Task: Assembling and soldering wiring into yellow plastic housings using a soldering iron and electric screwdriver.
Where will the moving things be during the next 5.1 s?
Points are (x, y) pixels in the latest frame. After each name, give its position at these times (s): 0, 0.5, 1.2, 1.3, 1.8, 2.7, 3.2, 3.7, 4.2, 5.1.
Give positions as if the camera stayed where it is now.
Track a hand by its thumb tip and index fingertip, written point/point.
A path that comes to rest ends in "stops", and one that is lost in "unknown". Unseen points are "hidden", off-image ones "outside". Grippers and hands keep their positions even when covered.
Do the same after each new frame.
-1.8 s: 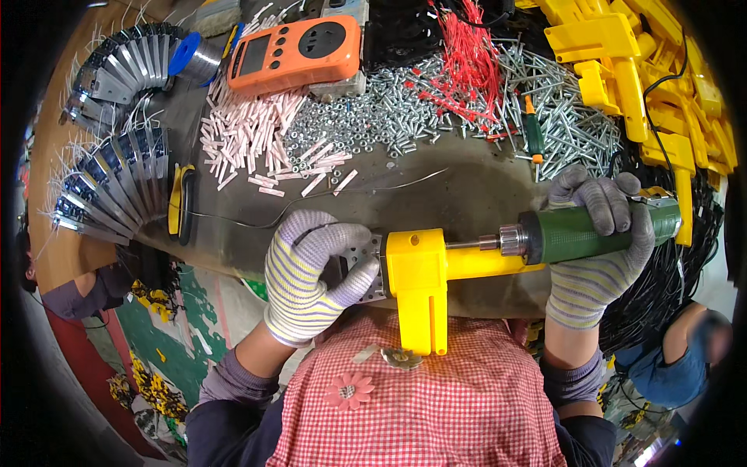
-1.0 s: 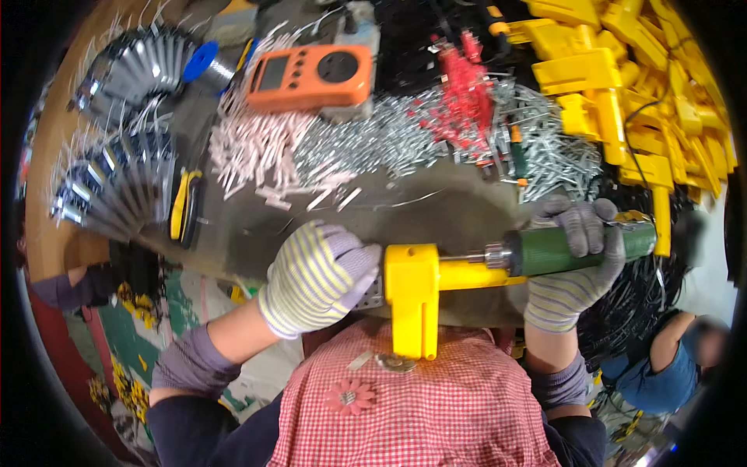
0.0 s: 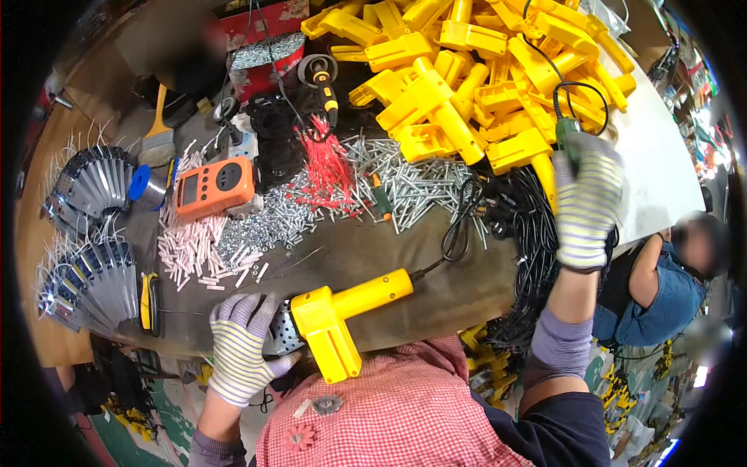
green electric screwdriver: (574, 158) (559, 181) stops
assembled yellow heating tool with metal plate and cord: (319, 316) (319, 314) (250, 278) (250, 277) (243, 280) (243, 280) (243, 280) (264, 269) (220, 376) (198, 387)
left hand: (293, 358)/(268, 299) (292, 353)/(267, 302) (219, 293)/(207, 282) (219, 293)/(208, 282) (208, 371)/(201, 364) (272, 366)/(262, 356) (231, 377)/(224, 378) (266, 306)/(209, 250) (221, 413)/(153, 362) (172, 381)/(162, 378)
right hand: (556, 163)/(562, 140) (509, 140)/(520, 114) (225, 142)/(240, 128) (224, 145)/(239, 132) (221, 145)/(221, 132) (266, 361)/(254, 354) (256, 281)/(253, 271) (253, 230)/(253, 220) (169, 421)/(126, 383) (307, 159)/(300, 149)

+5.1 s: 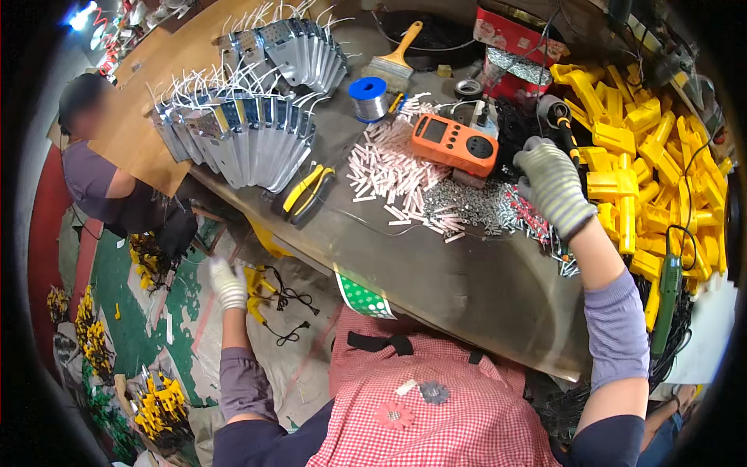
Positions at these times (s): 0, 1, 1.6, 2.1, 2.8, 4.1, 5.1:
metal heating plate with perforated guard and white wires: hidden (471, 311) (470, 305) (473, 316) (462, 320) (492, 309) (492, 309)
black plastic spacer: hidden (553, 313) (503, 304) hidden hidden hidden hidden
left hand: (235, 261)/(228, 253) (477, 340)/(508, 266) (473, 335)/(506, 265) (483, 348)/(518, 276) (474, 347)/(508, 284) (488, 273)/(485, 227) (491, 279)/(502, 222)
right hand: (530, 176)/(529, 165) (546, 334)/(563, 293) (501, 333)/(523, 291) (526, 325)/(525, 317) (712, 193)/(711, 172) (573, 270)/(575, 268) (561, 301)/(564, 291)

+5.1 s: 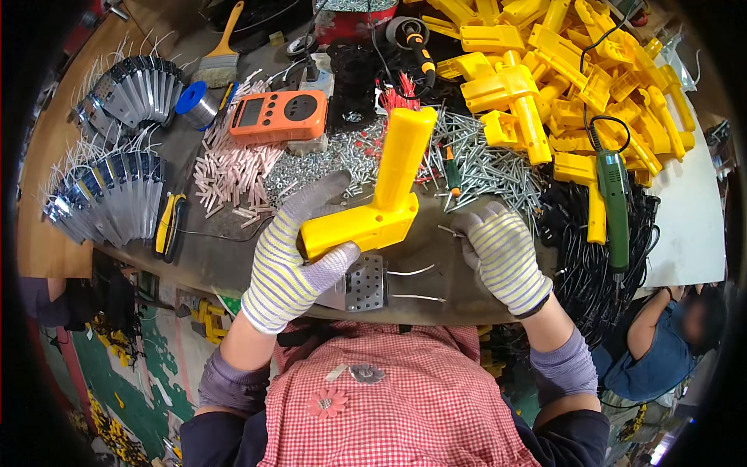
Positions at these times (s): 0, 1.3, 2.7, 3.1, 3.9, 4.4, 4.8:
green electric screwdriver: (615, 208) (615, 208) (615, 208) (615, 208) (540, 243) (526, 242) (525, 243)
metal heating plate with perforated guard and white wires: (365, 283) (365, 283) (362, 284) (354, 276) (368, 272) (351, 270) (351, 270)
yellow plastic housing with handle: (383, 216) (406, 225) (402, 266) (387, 269) stops
long silver screws: (451, 231) (438, 200) hidden hidden hidden hidden hidden
left hand: (349, 253)/(334, 187) (356, 260)/(325, 185) (384, 316)/(386, 217) (372, 311)/(393, 209) (387, 311)/(408, 209) (379, 294)/(381, 208) (289, 236)/(295, 218)
right hand: (467, 239)/(464, 228) (448, 226)/(448, 212) (434, 286)/(431, 256) (567, 252)/(577, 224) (596, 228)/(576, 206) (583, 228)/(567, 203) (584, 228)/(567, 199)

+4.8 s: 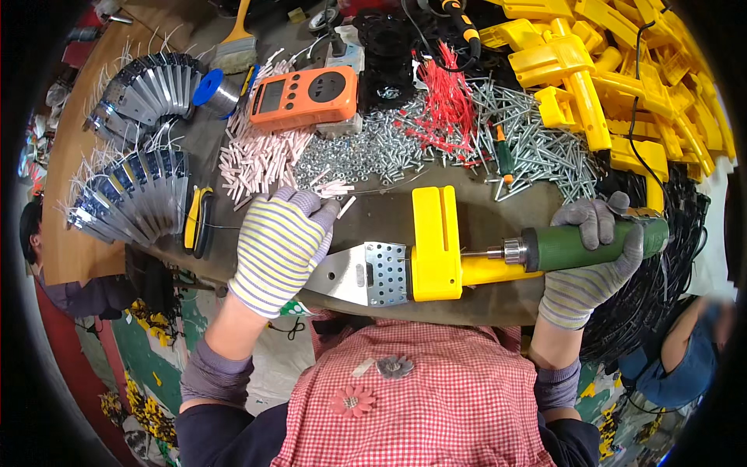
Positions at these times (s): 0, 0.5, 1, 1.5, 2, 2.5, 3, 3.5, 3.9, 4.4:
green electric screwdriver: (580, 245) (576, 245) (578, 247) (575, 248) (574, 249) (605, 274) (588, 295) (577, 289) stops
metal heating plate with perforated guard and white wires: (385, 274) (385, 274) (389, 271) (394, 278) (397, 284) (385, 274) (385, 274) (385, 274) (383, 267) (381, 263)
left hand: (322, 227)/(328, 208) (360, 249)/(353, 241) (394, 271)/(385, 267) (392, 275)/(395, 252) (395, 273)/(399, 252) (362, 212)/(359, 196) (366, 174)/(360, 168) (385, 298)/(381, 294) (390, 297)/(385, 289) (392, 299)/(394, 285)
right hand: (641, 232)/(627, 197) (640, 234)/(623, 198) (642, 236)/(627, 210) (639, 236)/(625, 211) (638, 244)/(627, 216) (673, 292)/(660, 234) (652, 302)/(633, 256) (648, 286)/(624, 254) (645, 284)/(623, 253) (639, 276)/(620, 249)

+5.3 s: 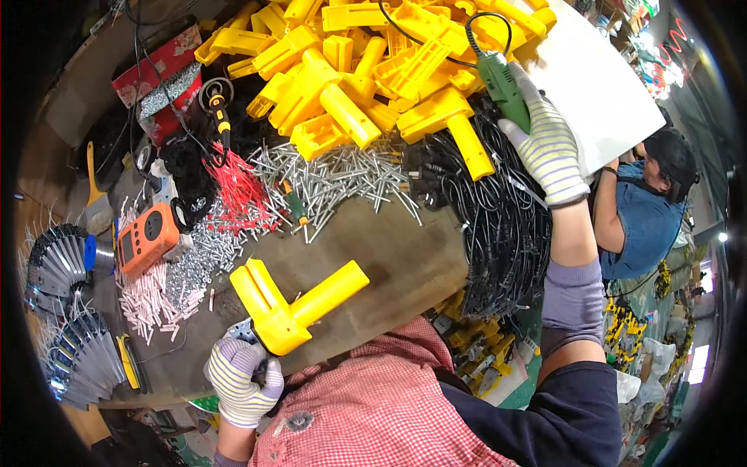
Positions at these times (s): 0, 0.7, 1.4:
green electric screwdriver: (509, 103) (490, 102) (490, 102)
metal heating plate with perforated guard and white wires: (244, 334) (253, 346) (255, 351)
yellow plastic housing with handle: (279, 322) (281, 320) (292, 331)
black power cord with plug: hidden (496, 162) (402, 82)
left hand: (268, 362)/(264, 355) (234, 361)/(215, 333) (254, 368)/(246, 342)
right hand: (505, 117)/(517, 67) (509, 161)/(507, 158) (392, 38)/(394, 55)

